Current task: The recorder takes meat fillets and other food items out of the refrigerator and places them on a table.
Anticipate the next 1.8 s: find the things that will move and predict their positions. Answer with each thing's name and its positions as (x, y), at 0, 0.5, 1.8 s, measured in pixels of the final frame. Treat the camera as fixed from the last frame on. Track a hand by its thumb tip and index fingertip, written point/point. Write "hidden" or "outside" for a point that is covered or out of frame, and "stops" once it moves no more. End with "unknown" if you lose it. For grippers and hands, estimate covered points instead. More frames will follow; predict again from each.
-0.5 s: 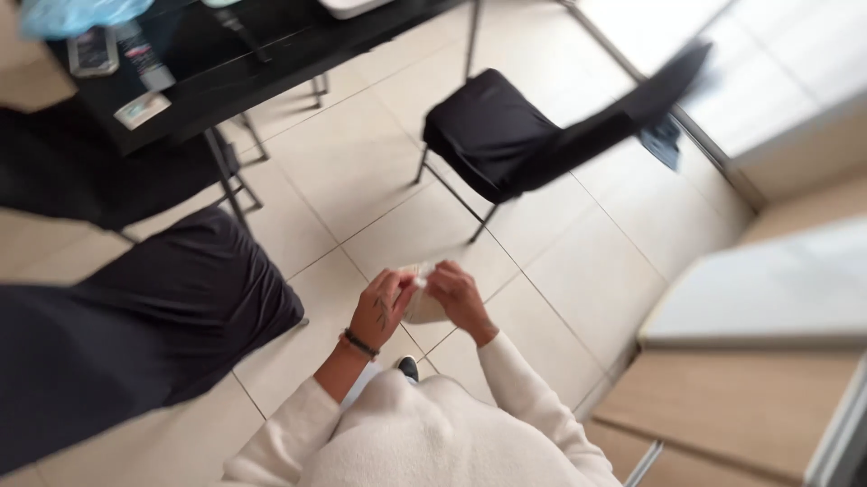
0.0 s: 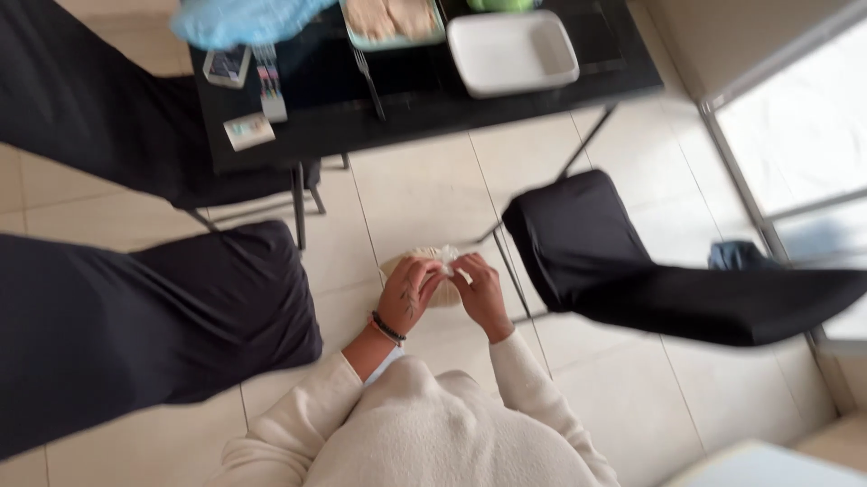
small clear plastic bag of pale food: (431, 277) (427, 127) (404, 33)
left hand: (449, 274)/(443, 267) (431, 110)/(428, 105) (252, 59)/(231, 41)
right hand: (447, 273)/(447, 273) (437, 127)/(435, 124) (305, 47)/(296, 44)

